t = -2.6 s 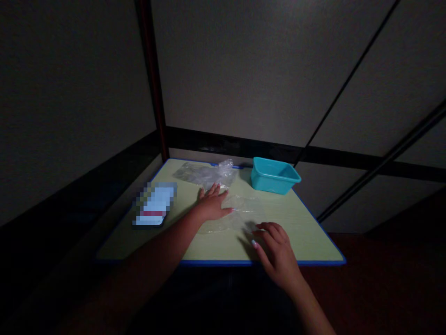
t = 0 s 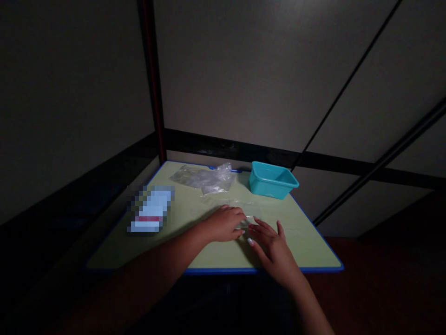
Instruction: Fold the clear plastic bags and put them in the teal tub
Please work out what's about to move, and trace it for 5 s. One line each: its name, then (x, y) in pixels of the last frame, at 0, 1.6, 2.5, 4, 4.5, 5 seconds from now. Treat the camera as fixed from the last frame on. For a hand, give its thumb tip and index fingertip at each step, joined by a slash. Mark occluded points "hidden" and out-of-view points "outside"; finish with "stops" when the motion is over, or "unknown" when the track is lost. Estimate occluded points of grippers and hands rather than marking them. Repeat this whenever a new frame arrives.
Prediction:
right hand: (250, 242)/(244, 232) (261, 235)/(259, 223) (253, 205)/(258, 209) (260, 209)/(255, 199) stops

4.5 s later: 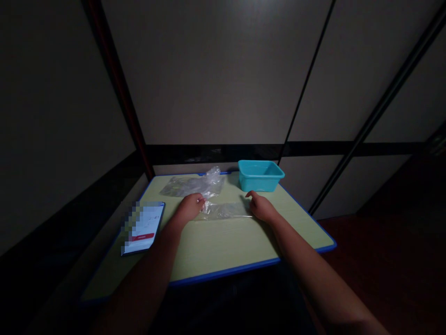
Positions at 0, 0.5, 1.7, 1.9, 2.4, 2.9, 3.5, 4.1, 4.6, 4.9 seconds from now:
left hand: (205, 200)/(204, 207) (206, 201)/(203, 207) (205, 201)/(201, 206) (205, 201)/(201, 206) (204, 197)/(199, 196) (238, 222)/(238, 203) (239, 225)/(235, 203) stops
right hand: (252, 203)/(247, 197) (250, 203)/(247, 198) (249, 200)/(247, 196) (249, 201)/(247, 197) (248, 201)/(247, 198) (248, 201)/(247, 198) (248, 201)/(247, 198) (250, 197)/(249, 196) (251, 204)/(253, 201) (252, 213)/(251, 202)

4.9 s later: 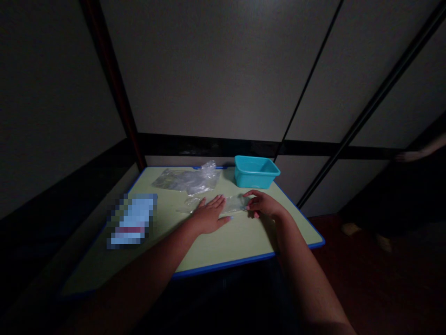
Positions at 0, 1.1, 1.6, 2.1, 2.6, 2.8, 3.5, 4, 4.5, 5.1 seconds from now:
right hand: (246, 209)/(245, 198) (248, 196)/(248, 197) (234, 224)/(227, 209) (229, 229)/(225, 208) (241, 221)/(242, 208) (248, 220)/(248, 210) (239, 207)/(237, 194) (241, 228)/(241, 213) (233, 221)/(235, 203) (233, 222)/(236, 206)

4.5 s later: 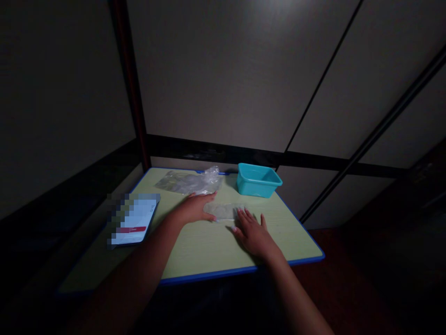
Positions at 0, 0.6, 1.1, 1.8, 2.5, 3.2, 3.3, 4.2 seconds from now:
left hand: (215, 219)/(217, 193) (216, 224)/(216, 198) (217, 222)/(220, 203) (216, 225)/(220, 210) (216, 223)/(219, 207) (213, 215)/(212, 198) (211, 213)/(210, 197) (240, 229)/(229, 209)
right hand: (234, 228)/(237, 210) (234, 229)/(237, 213) (235, 233)/(240, 216) (217, 216)/(222, 200) (233, 213)/(237, 201) (226, 204)/(226, 192) (227, 205)/(226, 194) (228, 207)/(227, 195)

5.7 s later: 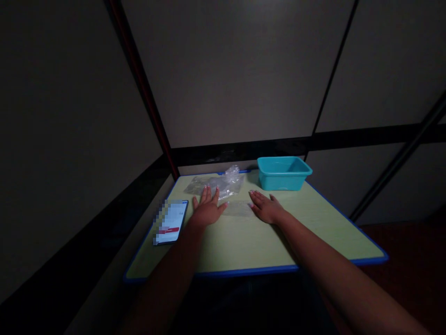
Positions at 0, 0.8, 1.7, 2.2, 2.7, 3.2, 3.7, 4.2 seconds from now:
clear plastic bag: (233, 209) (233, 210) (237, 210) (241, 209) (241, 209) stops
left hand: (229, 204)/(220, 189) (233, 205)/(226, 192) (241, 213)/(240, 201) (242, 217)/(244, 207) (241, 216)/(241, 203) stops

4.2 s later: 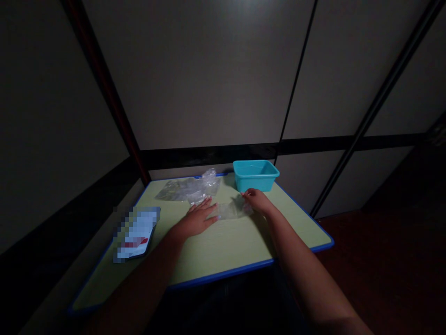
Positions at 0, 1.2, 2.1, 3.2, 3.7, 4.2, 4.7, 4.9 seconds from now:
left hand: (218, 218)/(218, 205) (223, 218)/(222, 204) (230, 221)/(224, 203) (231, 226)/(223, 210) stops
right hand: (241, 193)/(243, 199) (242, 203)/(241, 196) (244, 203)/(247, 196) (244, 207)/(243, 197) (244, 206)/(243, 197) (244, 206)/(241, 196) (241, 202)/(239, 194) (240, 200)/(238, 193)

